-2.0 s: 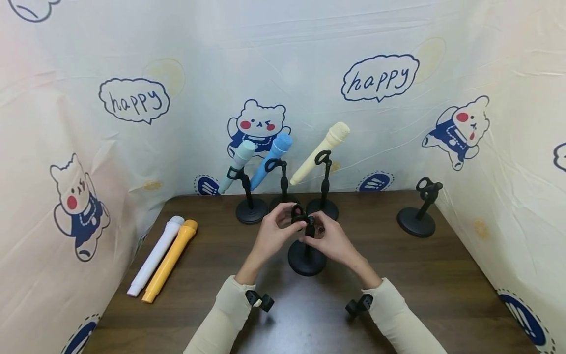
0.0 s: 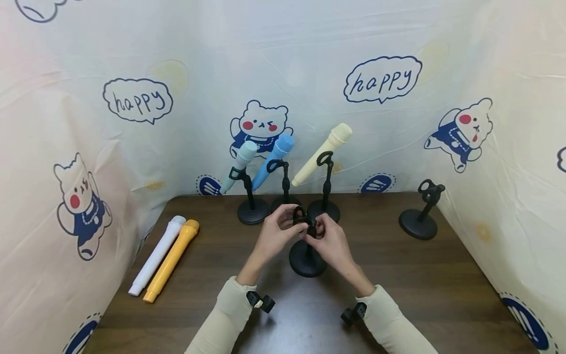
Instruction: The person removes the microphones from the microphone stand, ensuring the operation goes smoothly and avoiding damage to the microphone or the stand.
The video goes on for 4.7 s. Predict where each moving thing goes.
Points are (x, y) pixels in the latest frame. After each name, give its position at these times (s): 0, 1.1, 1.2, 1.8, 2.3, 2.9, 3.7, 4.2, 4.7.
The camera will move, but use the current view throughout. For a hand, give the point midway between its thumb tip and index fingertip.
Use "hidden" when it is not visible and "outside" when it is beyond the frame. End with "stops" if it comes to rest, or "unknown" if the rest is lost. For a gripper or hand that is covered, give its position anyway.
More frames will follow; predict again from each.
black microphone stand: (309, 244) (310, 244) (310, 244) (310, 244) (310, 243) (310, 244) (327, 241) (345, 233) (362, 225)
left hand: (295, 217) (296, 218) (296, 218) (296, 218) (296, 217) (297, 216) (304, 210) (307, 205) (313, 191)
right hand: (300, 232) (301, 231) (300, 231) (299, 230) (299, 229) (301, 233) (320, 229) (342, 220) (361, 210)

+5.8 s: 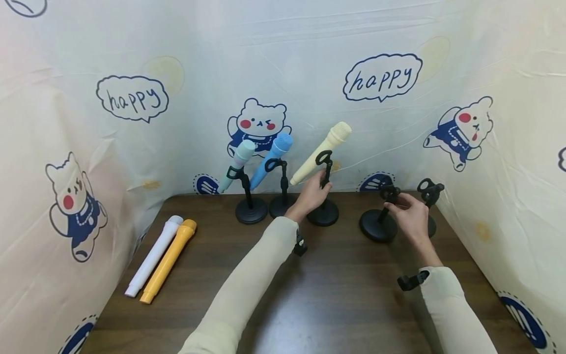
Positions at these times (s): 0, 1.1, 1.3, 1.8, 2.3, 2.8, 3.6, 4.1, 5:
black microphone stand: (325, 193) (325, 194) (324, 196) (320, 202) (315, 213) (311, 227) (307, 237) stops
cream toy microphone: (322, 153) (320, 155) (320, 157) (317, 163) (312, 170) (305, 181) (299, 194) stops
left hand: (323, 175) (323, 175) (323, 177) (320, 184) (315, 192) (309, 204) (304, 215) (292, 216) (300, 192)
right hand: (383, 200) (387, 198) (387, 198) (386, 206) (342, 215) (303, 221) (297, 229) stops

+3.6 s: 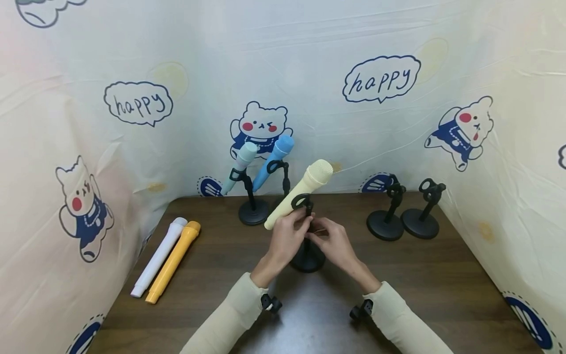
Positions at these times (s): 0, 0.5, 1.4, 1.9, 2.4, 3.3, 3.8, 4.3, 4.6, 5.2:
left hand: (306, 216) (293, 216) (301, 193) (296, 193) (290, 196) (290, 191) (287, 188) (288, 187) (288, 186) (289, 182)

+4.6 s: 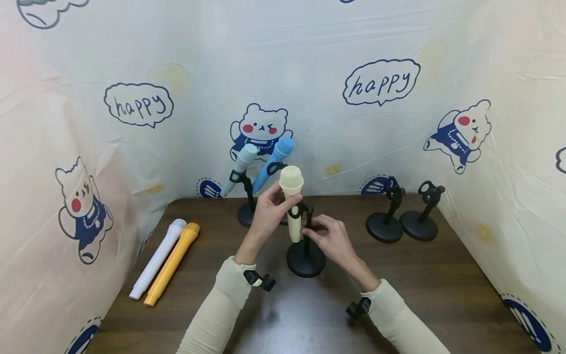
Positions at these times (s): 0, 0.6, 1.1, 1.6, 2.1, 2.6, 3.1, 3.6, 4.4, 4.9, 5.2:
cream toy microphone: (294, 203) (293, 199) (293, 192) (292, 182) (291, 173) (287, 163) (278, 146) (258, 149) (228, 176) (213, 192) (203, 202)
left hand: (289, 188) (289, 184) (291, 177) (288, 165) (288, 155) (283, 143) (272, 126) (251, 125) (229, 151) (214, 167) (205, 176)

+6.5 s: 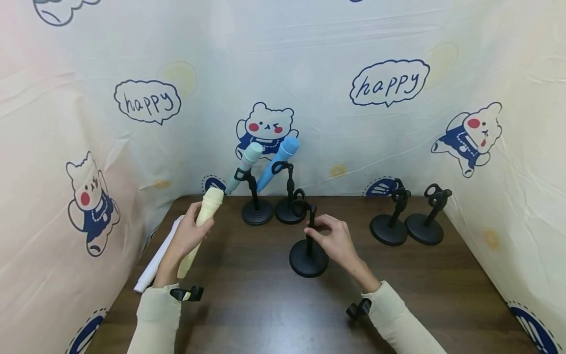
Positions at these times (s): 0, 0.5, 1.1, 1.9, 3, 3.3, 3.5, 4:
cream toy microphone: (198, 232) (198, 241) (198, 249) (195, 257) (194, 260) stops
left hand: (200, 211) (198, 224) (197, 235) (196, 248) (194, 244) (206, 231) (226, 222) (275, 203)

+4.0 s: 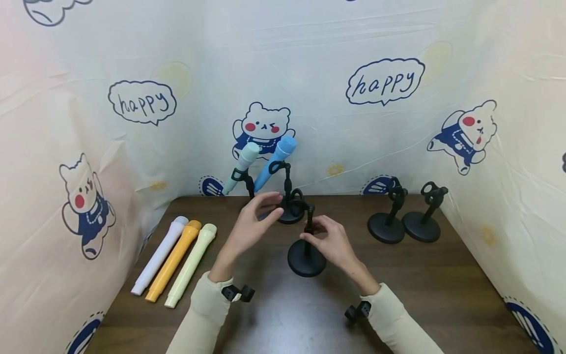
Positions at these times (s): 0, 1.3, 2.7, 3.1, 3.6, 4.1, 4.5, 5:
left hand: (272, 203) (291, 201) stops

